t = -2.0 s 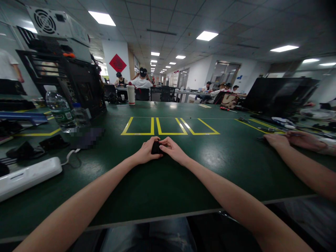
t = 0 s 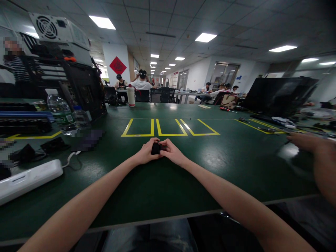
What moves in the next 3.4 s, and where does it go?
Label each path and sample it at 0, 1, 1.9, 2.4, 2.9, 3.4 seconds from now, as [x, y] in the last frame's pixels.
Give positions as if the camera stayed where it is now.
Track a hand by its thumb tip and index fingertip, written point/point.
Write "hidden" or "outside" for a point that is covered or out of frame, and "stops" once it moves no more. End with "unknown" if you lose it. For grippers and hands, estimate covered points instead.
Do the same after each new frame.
right hand: [161, 151]/[160, 145] [161, 149]/[158, 144] [161, 149]/[159, 145] [162, 149]/[159, 145] [162, 148]/[160, 145] [166, 146]/[163, 141]

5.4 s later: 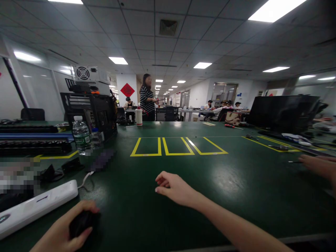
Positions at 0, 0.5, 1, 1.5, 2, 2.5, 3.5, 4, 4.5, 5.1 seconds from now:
black computer mouse: [84, 223] [171, 170] [168, 176] stops
left hand: [100, 219]/[105, 204] [175, 177]/[176, 162] [174, 187]/[175, 166] [171, 185]/[172, 167] stops
right hand: [156, 190]/[155, 182] [173, 166]/[172, 163] [173, 177]/[172, 166] [171, 179]/[170, 171] [171, 181]/[169, 171] [171, 178]/[168, 170] [171, 175]/[169, 171] stops

